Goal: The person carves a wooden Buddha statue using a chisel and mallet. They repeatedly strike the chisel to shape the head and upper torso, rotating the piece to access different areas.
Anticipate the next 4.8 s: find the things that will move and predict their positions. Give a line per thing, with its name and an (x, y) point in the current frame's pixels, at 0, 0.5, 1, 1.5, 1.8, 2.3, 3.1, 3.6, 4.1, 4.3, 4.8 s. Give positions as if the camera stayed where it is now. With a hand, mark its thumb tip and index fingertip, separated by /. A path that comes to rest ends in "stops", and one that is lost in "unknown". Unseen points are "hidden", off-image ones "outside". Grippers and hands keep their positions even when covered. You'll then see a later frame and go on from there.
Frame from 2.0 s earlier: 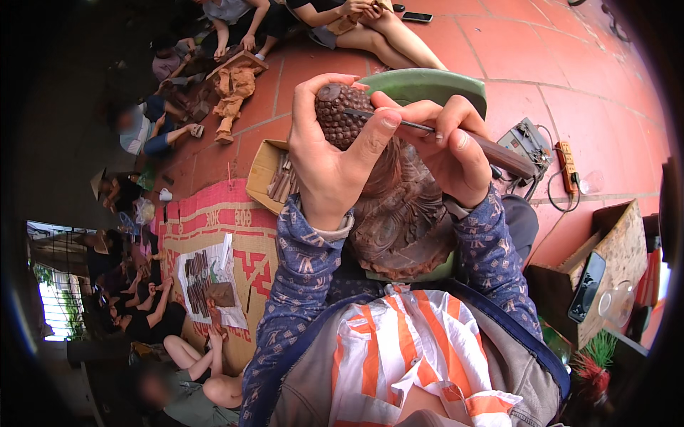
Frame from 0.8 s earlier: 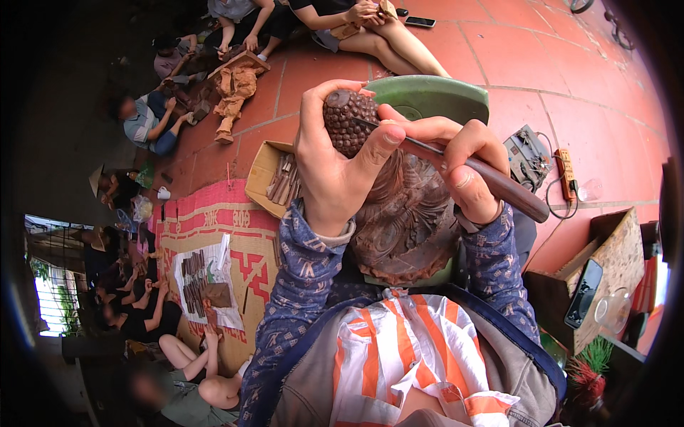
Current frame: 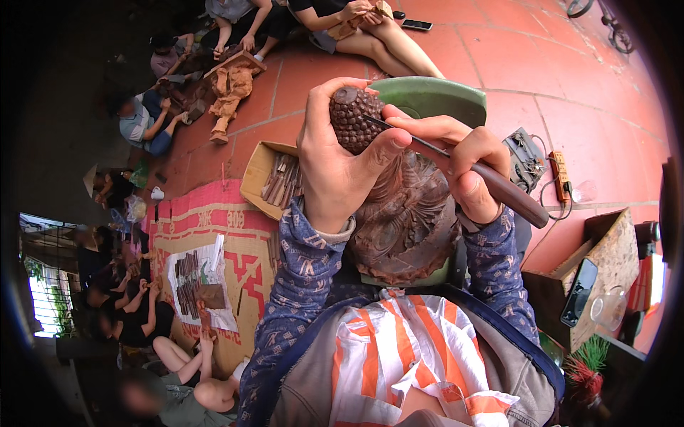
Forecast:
dark wooden Buddha statue: (392, 196) (390, 196) (389, 194) (387, 193) (386, 194) (387, 197) (387, 196) (387, 195) (388, 198) (395, 207) (380, 214)
wooden-handled chisel: (468, 164) (466, 173) (464, 185) (454, 195) (444, 208) (476, 219) (475, 179) (475, 176) (483, 177) (489, 207) (517, 224)
left hand: (421, 141)/(358, 82) (417, 140)/(358, 81) (415, 146)/(356, 83) (411, 149)/(357, 81) (400, 143)/(354, 82) (413, 175)/(361, 85) unknown
right hand: (475, 187)/(456, 171) (453, 193)/(446, 181) (443, 201)/(441, 189) (422, 214)/(436, 194) (407, 223)/(425, 207) (450, 269)/(459, 226) (443, 218)/(456, 185) (434, 209)/(456, 186) (454, 194)/(459, 188) (464, 225)/(461, 208) (519, 218)/(499, 205)

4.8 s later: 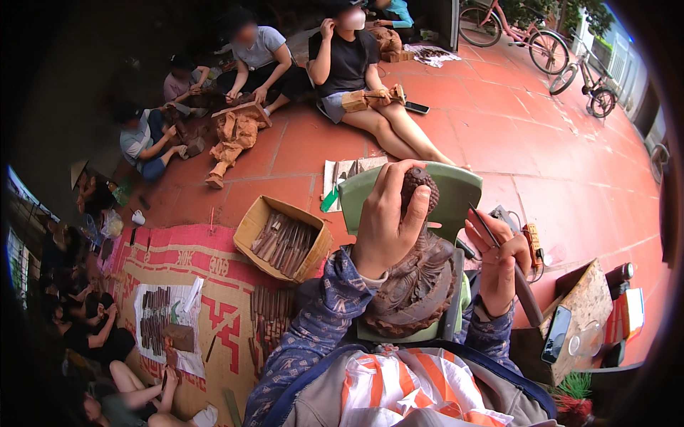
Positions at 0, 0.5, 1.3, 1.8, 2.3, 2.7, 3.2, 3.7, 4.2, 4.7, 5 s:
dark wooden Buddha statue: (415, 262) (417, 262) (424, 248) (424, 247) (424, 248) (423, 249) (419, 250) (419, 250) (420, 250) stops
wooden-handled chisel: (511, 265) (500, 265) (481, 245) (474, 253) (481, 242) (507, 219) (518, 186) (519, 171) (534, 174) (475, 244) (471, 244)
left hand: (426, 186)/(418, 164) (448, 205)/(425, 163) (448, 216)/(411, 161) (447, 217)/(412, 161) (448, 214)/(411, 163) (450, 226)/(410, 164) (446, 222)/(413, 166) (452, 223)/(416, 166) (449, 223)/(413, 165) (447, 217)/(409, 165) (447, 216)/(409, 164)
right hand: (514, 258)/(496, 256) (499, 257)/(484, 255) (469, 257)/(461, 250) (449, 264)/(457, 251) (465, 243)/(458, 246) (498, 200)/(464, 220) (502, 151)/(471, 190) (472, 153)/(456, 178) (581, 167)/(544, 188) (476, 251)/(455, 254) (465, 253)/(452, 252)

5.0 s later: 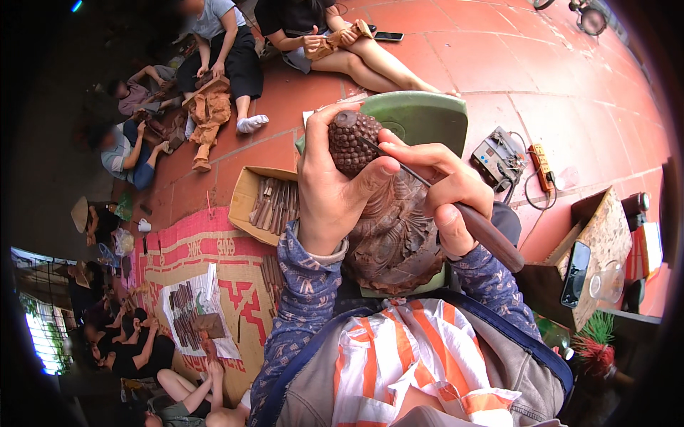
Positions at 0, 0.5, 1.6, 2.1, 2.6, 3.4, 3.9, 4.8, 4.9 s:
wooden-handled chisel: (449, 199) (445, 213) (454, 208) (459, 201) (494, 137) (464, 204) (478, 195) (477, 200) (473, 204)
left hand: (407, 166)/(352, 105) (402, 170)/(351, 107) (402, 162)/(352, 108) (408, 163)/(354, 109) (407, 137)/(355, 108) (415, 168)/(357, 105) (414, 157)/(354, 108) (417, 177)/(346, 106) (416, 175)/(345, 105)
right hand: (439, 214)/(426, 210) (421, 225)/(421, 213) (421, 217)/(431, 210) (413, 211)/(426, 200) (423, 159)/(450, 159) (431, 227)/(437, 208) (448, 243)/(459, 198) (485, 224)/(456, 215) (481, 229)/(454, 216)

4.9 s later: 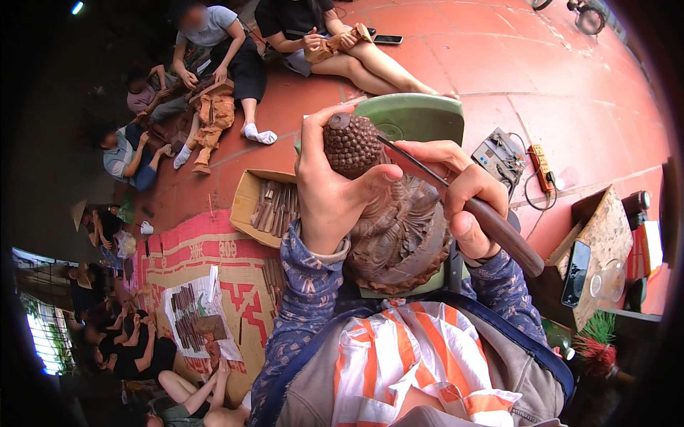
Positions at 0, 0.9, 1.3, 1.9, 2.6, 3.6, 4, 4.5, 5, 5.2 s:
dark wooden Buddha statue: (387, 208) (379, 185) stops
wooden-handled chisel: (466, 201) (431, 326) (408, 267) (398, 246) (391, 267) (409, 270) (383, 281) (439, 255) (466, 237) (462, 241)
dark bar-shaped mallet: (454, 265) (456, 236) (455, 235) (488, 235) (498, 338) (525, 351) (533, 346) (547, 323) (586, 313) (582, 307)
left hand: (410, 175)/(343, 108) (433, 341)/(457, 339) (434, 354)/(425, 298) (426, 291)/(406, 267) (419, 322)/(398, 276) (443, 322)/(419, 272) (445, 372)/(389, 294) (469, 337)/(441, 271) (505, 337)/(480, 236) (492, 311)/(468, 247)
right hand: (473, 224)/(449, 213) (445, 247)/(462, 222) (454, 253)/(465, 231) (477, 252)/(484, 231) (507, 273)/(518, 296) (555, 265)/(566, 295) (554, 256)/(565, 282) (551, 240)/(565, 260) (558, 235)/(577, 247) (555, 233)/(573, 239)

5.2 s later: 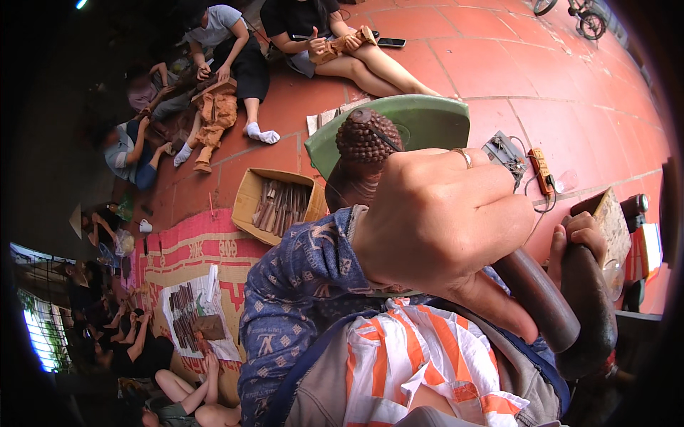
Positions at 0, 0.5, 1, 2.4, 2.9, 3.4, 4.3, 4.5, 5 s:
wooden-handled chisel: (476, 230) (416, 232) (409, 232) (407, 242) (429, 243) (423, 253) (466, 258) (467, 257) (481, 247)
dark bar-shaped mallet: (586, 299) (527, 300) (513, 293) (515, 308) (527, 315) (528, 314) (549, 284) (547, 276) (559, 273)
left hand: (504, 299)/(482, 234) (438, 300)/(422, 258) (435, 296)/(413, 253) (431, 324)/(406, 260) (448, 343)/(421, 259) (448, 339)/(421, 279) (479, 275)/(510, 262) (482, 278)/(506, 254) (506, 279)/(519, 252)
right hand: (558, 229)/(575, 233) (509, 243)/(525, 252) (494, 244)/(507, 252) (509, 247)/(525, 268) (524, 245)/(543, 268) (526, 239)/(544, 263) (502, 246)/(524, 248) (493, 252)/(511, 251) (511, 248)/(507, 242)

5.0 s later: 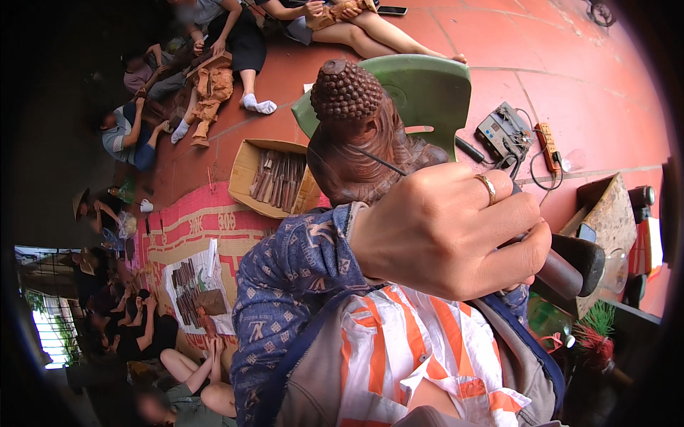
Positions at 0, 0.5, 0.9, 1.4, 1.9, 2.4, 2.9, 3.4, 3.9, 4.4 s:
dark wooden Buddha statue: (369, 149) (369, 171) (386, 163) (360, 185) (365, 178) (365, 178) (365, 178) (382, 174) stops
wooden-handled chisel: (481, 219) (377, 233) (345, 244) (387, 260) (446, 212) (485, 207) (511, 81) (507, 102) (474, 23) (511, 78)
dark bar-shaped mallet: (566, 256) (467, 200) (464, 212) (432, 229) stops
left hand: (509, 258)/(525, 229) (392, 246)/(401, 213) (363, 257)/(359, 227) (389, 275)/(386, 248) (379, 234)/(377, 228) (391, 225)/(385, 215) (381, 140)/(326, 89) (378, 136)/(353, 100) stops
right hand: (515, 224)/(511, 217) (459, 229)/(476, 203) (457, 223)/(478, 200) (421, 285)/(417, 242) (471, 226)/(459, 188) (411, 230)/(420, 221) (443, 74)/(463, 71) (432, 83)/(453, 80) (422, 49)/(443, 56) (431, 73)/(446, 71)

